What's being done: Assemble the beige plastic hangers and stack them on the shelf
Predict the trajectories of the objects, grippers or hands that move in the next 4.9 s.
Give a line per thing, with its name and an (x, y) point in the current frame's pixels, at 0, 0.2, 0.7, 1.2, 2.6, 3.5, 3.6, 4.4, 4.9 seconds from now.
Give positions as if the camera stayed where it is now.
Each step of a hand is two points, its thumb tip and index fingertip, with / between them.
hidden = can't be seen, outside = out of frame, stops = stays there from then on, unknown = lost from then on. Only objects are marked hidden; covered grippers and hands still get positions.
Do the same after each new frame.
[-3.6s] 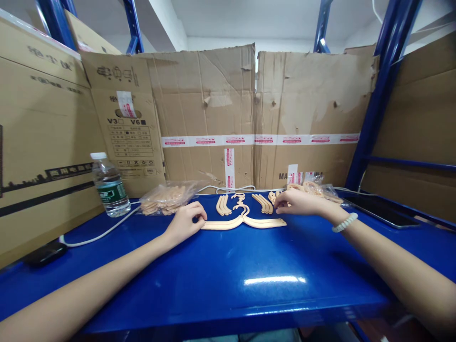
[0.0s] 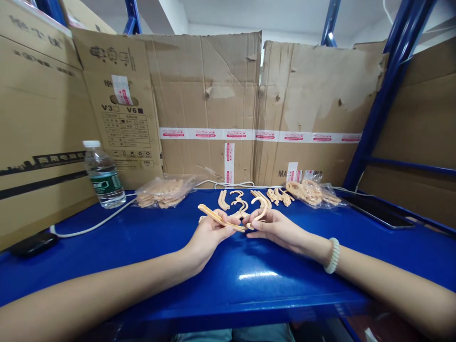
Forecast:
beige plastic hanger hook: (262, 208) (259, 210) (259, 212) (257, 212) (257, 213) (257, 212) (256, 212) (240, 209) (239, 209)
beige plastic hanger arm: (220, 219) (220, 222) (221, 221) (222, 225) (224, 231) (223, 218) stops
beige plastic hanger arm: (266, 199) (266, 199) (266, 199) (266, 199) (266, 199) (266, 199) (266, 199) (265, 196) (263, 189)
left hand: (240, 226)/(224, 223) (241, 229)/(228, 227) (241, 231)/(228, 226) (243, 232)/(230, 230) (244, 237)/(234, 245) (240, 226)/(232, 211) (239, 226)/(229, 208) (244, 229)/(234, 218) (245, 229)/(234, 219)
right hand: (250, 225)/(251, 222) (249, 227)/(251, 226) (249, 231)/(249, 228) (249, 229)/(252, 223) (250, 228)/(252, 227) (247, 226)/(249, 225) (246, 227)/(248, 227) (262, 206)/(256, 205) (266, 189)/(262, 188)

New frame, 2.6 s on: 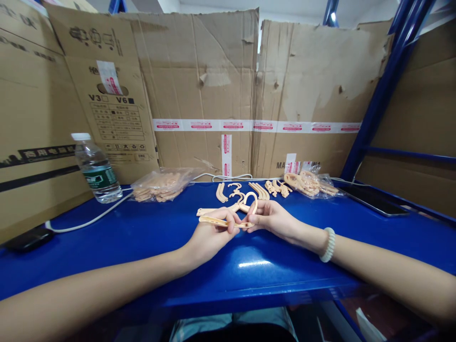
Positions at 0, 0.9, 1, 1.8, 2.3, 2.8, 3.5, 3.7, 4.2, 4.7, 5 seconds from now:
beige plastic hanger hook: (254, 204) (255, 203) (254, 204) (237, 200) (237, 201) (236, 201) (236, 204) (235, 207) (239, 210) (241, 210) (237, 195)
beige plastic hanger arm: (222, 222) (220, 210) (219, 209) (220, 206) (219, 207) (219, 206) (219, 205) (219, 206) (219, 206) (218, 206) (216, 203)
beige plastic hanger arm: (264, 191) (264, 191) (264, 191) (262, 188) (261, 181) (253, 194) (251, 194) (254, 197) (259, 199) (261, 201) (265, 197)
left hand: (242, 228)/(232, 236) (238, 218)/(229, 203) (236, 217)/(226, 200) (242, 220)/(232, 210) (243, 220)/(232, 211) (242, 221)/(232, 211) (241, 226)/(231, 212) (243, 225)/(233, 213) (244, 225)/(235, 214) (242, 224)/(231, 213) (239, 217)/(230, 210)
right hand: (247, 219)/(250, 218) (244, 217)/(247, 217) (244, 218)/(246, 218) (260, 198)/(254, 197) (263, 181)/(260, 180) (261, 190)/(257, 188) (248, 214)/(246, 204) (247, 218)/(245, 209) (249, 222)/(246, 213) (243, 227)/(245, 217) (248, 215)/(252, 210)

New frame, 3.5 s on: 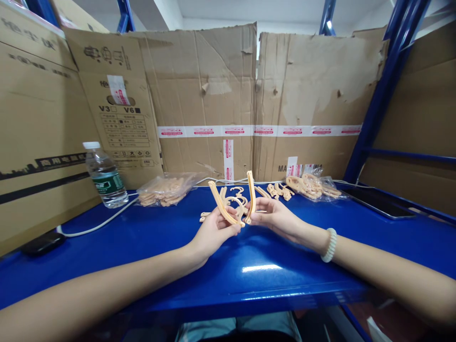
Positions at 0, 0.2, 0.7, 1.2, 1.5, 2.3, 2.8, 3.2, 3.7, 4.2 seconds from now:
beige plastic hanger arm: (253, 198) (256, 201) (260, 202) (263, 205) (266, 201) (262, 212) stops
left hand: (243, 229)/(234, 215) (245, 229)/(236, 216) (246, 229)/(238, 217) (244, 227)/(233, 216) (242, 220)/(233, 213) (211, 221)/(209, 219) (210, 221)/(207, 220) (212, 220)/(215, 211) (216, 221)/(220, 217) (214, 222)/(220, 216)
right hand: (250, 218)/(248, 208) (249, 221)/(247, 212) (251, 226)/(249, 216) (246, 230)/(247, 220) (250, 219)/(254, 214) (279, 221)/(278, 216) (276, 219)/(276, 216) (273, 214)/(270, 205) (270, 218)/(271, 213) (270, 218)/(272, 214)

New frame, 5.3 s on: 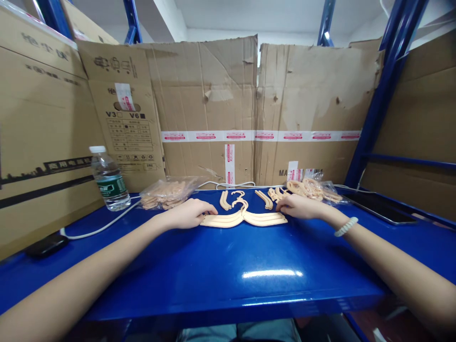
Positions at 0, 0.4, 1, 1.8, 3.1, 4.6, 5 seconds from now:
left hand: (201, 217)/(217, 217) (200, 216)/(217, 218) (200, 215)/(216, 217) (198, 215)/(215, 218) (201, 213)/(214, 218) (211, 214)/(227, 206) (211, 209)/(219, 211)
right hand: (284, 209)/(277, 216) (283, 209)/(277, 216) (284, 209)/(276, 215) (284, 209)/(276, 215) (287, 210)/(276, 216) (248, 194)/(239, 195) (241, 194)/(241, 197)

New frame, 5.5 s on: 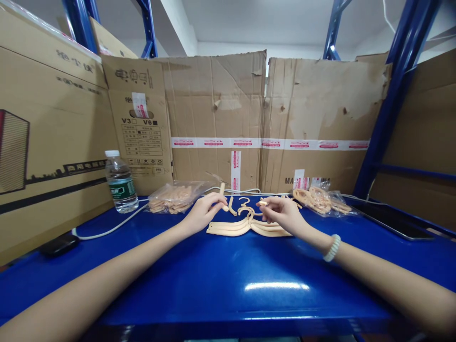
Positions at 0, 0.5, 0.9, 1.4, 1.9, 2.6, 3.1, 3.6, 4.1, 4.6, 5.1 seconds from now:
beige plastic hanger hook: (261, 203) (259, 211) (261, 201) (258, 210) (261, 213) (258, 215) (246, 214) (247, 213) (244, 213) (241, 218) (242, 223)
beige plastic hanger arm: (222, 195) (238, 219) (228, 221) (230, 229) (230, 233) (234, 219) (228, 217) (225, 217) (222, 218) (224, 220) (226, 220)
beige plastic hanger arm: (278, 207) (278, 207) (278, 207) (278, 207) (278, 207) (278, 207) (278, 207) (278, 205) (268, 213) (270, 203) (275, 213)
left hand: (223, 203)/(227, 207) (249, 229)/(246, 211) (245, 228)/(232, 227) (247, 232)/(234, 237) (247, 235)/(235, 241) (247, 229)/(237, 220) (249, 234)/(240, 224) (249, 233)/(247, 229) (249, 235)/(245, 228) (248, 236)/(244, 229) (251, 240)/(243, 231)
right hand: (259, 205)/(257, 206) (261, 208)/(257, 210) (255, 219)/(256, 212) (254, 226)/(254, 225) (250, 230)/(255, 227) (247, 232)/(248, 227) (269, 208)/(267, 209) (271, 207)/(267, 210) (262, 201)/(259, 205) (256, 226)/(253, 215) (253, 237)/(251, 228)

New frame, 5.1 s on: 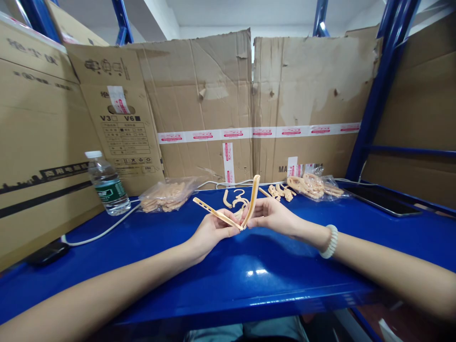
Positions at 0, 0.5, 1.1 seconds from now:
beige plastic hanger hook: (232, 216) (234, 209) (240, 184)
beige plastic hanger arm: (217, 214) (216, 214) (212, 198)
left hand: (244, 231)/(237, 223) (243, 231)/(236, 227) (218, 201)/(217, 198)
right hand: (246, 229)/(243, 220) (242, 229)/(241, 221) (268, 198)/(268, 197)

